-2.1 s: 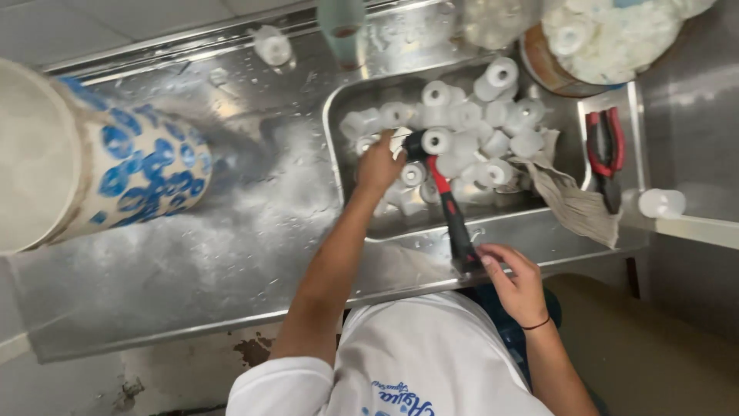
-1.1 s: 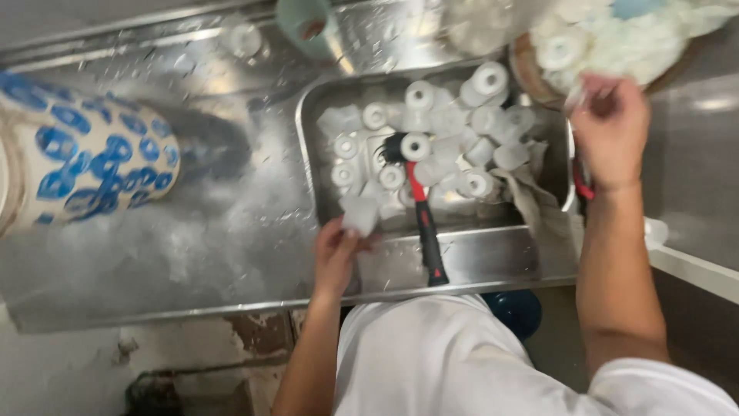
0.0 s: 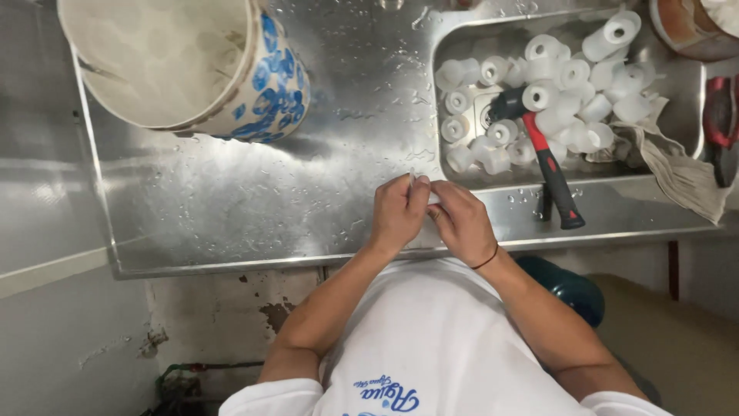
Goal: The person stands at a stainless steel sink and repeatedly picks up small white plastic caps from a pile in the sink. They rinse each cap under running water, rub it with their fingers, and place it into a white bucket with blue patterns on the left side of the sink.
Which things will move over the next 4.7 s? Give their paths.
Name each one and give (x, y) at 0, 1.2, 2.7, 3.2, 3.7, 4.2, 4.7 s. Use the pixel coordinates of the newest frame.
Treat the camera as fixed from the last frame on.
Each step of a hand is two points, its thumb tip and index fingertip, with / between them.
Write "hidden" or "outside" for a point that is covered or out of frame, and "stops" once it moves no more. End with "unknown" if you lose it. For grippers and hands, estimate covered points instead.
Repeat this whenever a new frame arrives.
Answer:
white plastic cap: (456, 103) (457, 101) (442, 167) (437, 181) (435, 198) (254, 127) hidden
small white plastic plug: hidden hidden (647, 94) (472, 191) hidden hidden hidden
left hand: (423, 178)/(415, 204) (478, 125)/(474, 115) (428, 166)/(442, 163) (426, 160)/(443, 179) (428, 183)/(440, 206) (301, 168)/(218, 153) (498, 142)/(491, 130)
right hand: (428, 204)/(425, 185) (598, 207)/(596, 193) (652, 88)/(650, 81) (477, 191)/(482, 180) (432, 212)/(432, 181) (466, 221)/(463, 205) (556, 219)/(552, 209)

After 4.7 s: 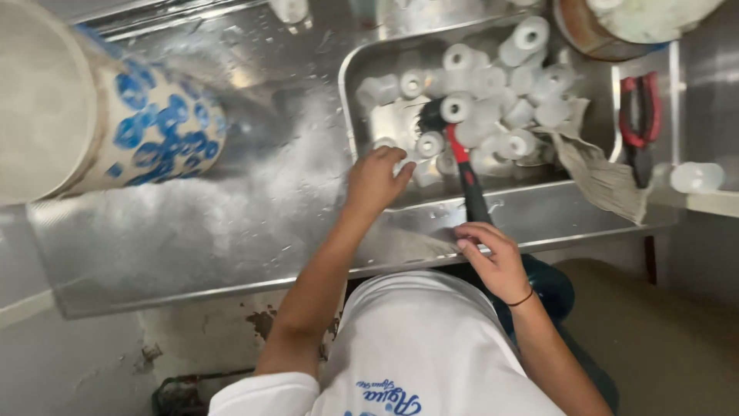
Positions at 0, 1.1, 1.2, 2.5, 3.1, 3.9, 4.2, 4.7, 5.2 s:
white plastic cap: (385, 149) (405, 198) (409, 193) (303, 219) hidden hidden hidden hidden hidden
white plastic cap: (390, 159) (390, 159) (390, 159) (390, 159) (390, 159) (386, 147) (388, 148) (396, 153) (376, 192)
small white plastic plug: hidden hidden hidden hidden hidden hidden hidden outside (455, 174)
left hand: (406, 164)/(400, 151) (409, 180)/(411, 193) (410, 177)/(411, 191) (267, 262)/(219, 249) (268, 169)/(243, 156) (394, 156)/(388, 160) (395, 155)/(386, 161) (405, 170)/(401, 169) (355, 176)/(387, 189)
right hand: (460, 240)/(456, 230) outside (660, 36)/(681, 21) (352, 230)/(350, 195) (434, 232)/(430, 220) (700, 21)/(694, 14) outside outside (455, 178)/(464, 167)

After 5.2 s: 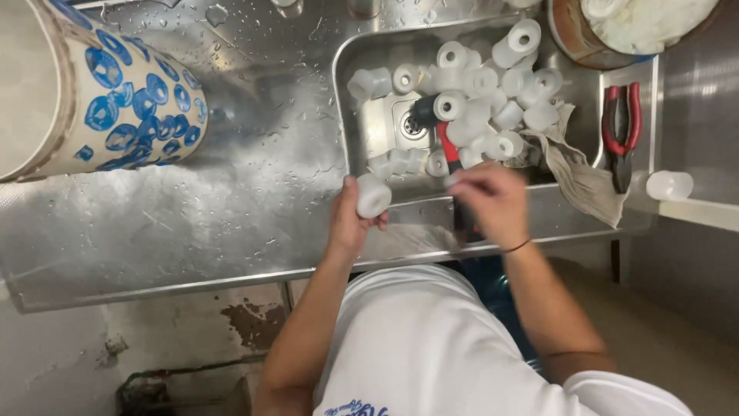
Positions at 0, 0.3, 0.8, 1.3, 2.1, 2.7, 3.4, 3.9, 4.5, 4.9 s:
white plastic cap: (371, 195) (358, 211) (320, 237) (307, 236) (321, 250) (317, 253) (322, 244) outside hidden hidden
small white plastic plug: (451, 181) (362, 226) (335, 232) (308, 238) hidden hidden hidden hidden hidden hidden
left hand: (351, 178)/(382, 193) (346, 187)/(370, 210) (314, 208)/(341, 218) (292, 203)/(325, 228) (297, 235)/(337, 232) (290, 243)/(334, 243) (291, 235)/(331, 234) outside (321, 208)/(311, 189) (418, 165)/(429, 150)
right hand: (451, 185)/(460, 175) (361, 233)/(366, 221) (304, 249)/(307, 221) (308, 265)/(321, 222) (341, 262)/(340, 254) (342, 258)/(336, 256) (356, 258)/(351, 265) (459, 299)/(464, 295) (469, 310)/(461, 301) (569, 270)/(542, 268)

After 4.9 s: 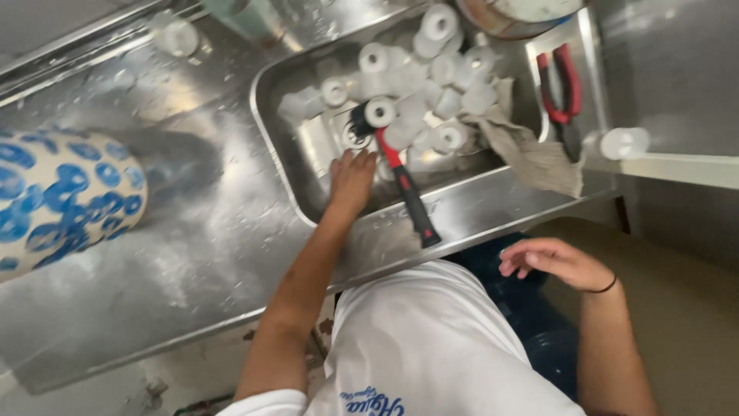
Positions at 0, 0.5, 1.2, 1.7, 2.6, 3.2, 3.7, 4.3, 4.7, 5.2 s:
white plastic cap: (359, 159) (349, 210) (344, 220) (267, 268) hidden hidden hidden hidden hidden hidden
white plastic cap: hidden (345, 176) (345, 176) (345, 176) (345, 176) (329, 161) (342, 218) (352, 205) (293, 240) (105, 333)
left hand: (366, 174)/(375, 156) (367, 215)/(343, 195) (334, 206)/(351, 222) (271, 249)/(293, 256) (214, 230)/(200, 214) (340, 186)/(341, 156) (359, 218)/(335, 207) (331, 190)/(354, 199) (278, 226)/(301, 231) (104, 350)/(37, 366)
right hand: (526, 255)/(503, 256) outside (342, 243)/(356, 238) (242, 291)/(233, 272) (329, 285)/(326, 265) (472, 197)/(475, 179) outside (350, 229)/(355, 217) (268, 261)/(260, 239) (295, 270)/(288, 249)

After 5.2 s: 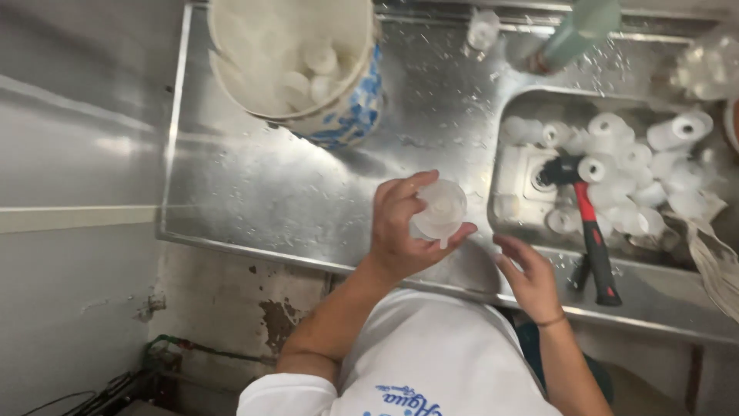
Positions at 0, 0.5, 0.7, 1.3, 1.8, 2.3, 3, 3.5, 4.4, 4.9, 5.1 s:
white plastic cap: (506, 208) (506, 208) (503, 205) (491, 214) (501, 230) (542, 233) (454, 228) (297, 62) hidden hidden hidden
white plastic cap: (514, 129) (514, 129) (514, 129) (514, 129) (514, 129) (514, 129) (514, 129) (514, 129) (504, 129) (528, 217) (539, 243)
left hand: (471, 219)/(423, 201) (473, 183)/(459, 166) (523, 225)/(525, 215) (540, 216)/(521, 205) (555, 223)/(546, 220) (576, 213)/(570, 236) (466, 229)/(465, 239) (340, 152)/(250, 106) (508, 140)/(502, 135) (515, 223)/(516, 213) (522, 232)/(526, 234)
right hand: (496, 257)/(500, 236) (496, 277)/(494, 262) (524, 286)/(520, 270) outside outside (600, 248)/(607, 239) (464, 247)/(465, 228) (499, 286)/(493, 275) (680, 303)/(674, 291) outside outside

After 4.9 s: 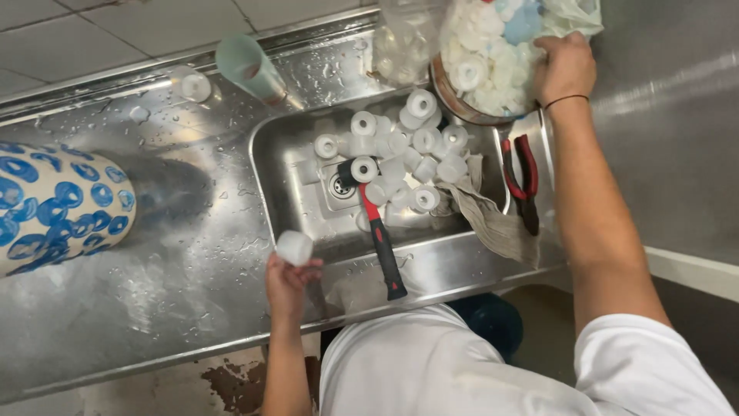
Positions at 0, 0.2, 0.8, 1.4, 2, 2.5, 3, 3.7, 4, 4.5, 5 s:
white plastic cap: (293, 247) (307, 270) (315, 261) (234, 308) (83, 379) outside hidden hidden hidden hidden hidden
white plastic cap: (307, 171) (307, 171) (307, 171) (307, 171) (307, 171) (307, 171) (299, 155) (301, 239) (298, 242) (282, 275) (210, 328)
small white plastic plug: hidden (550, 62) (329, 266) hidden hidden hidden hidden hidden hidden hidden hidden
left hand: (285, 258)/(293, 242) (289, 265)/(308, 259) (310, 235)/(334, 251) (256, 279)/(270, 295) (105, 387)/(91, 356) (82, 287)/(46, 274) (307, 174)/(295, 146) (321, 250)/(289, 231) (312, 248)/(289, 242) (269, 260)/(287, 272) (194, 324)/(220, 312)
right hand: (547, 59)/(538, 43) (538, 69)/(536, 54) (333, 268)/(330, 254) (221, 323)/(222, 292) (174, 351)/(166, 332) (297, 327)/(292, 318) (417, 287)/(412, 276) (538, 59)/(533, 51) (483, 141)/(484, 129) (268, 303)/(281, 283) (187, 348)/(180, 325)

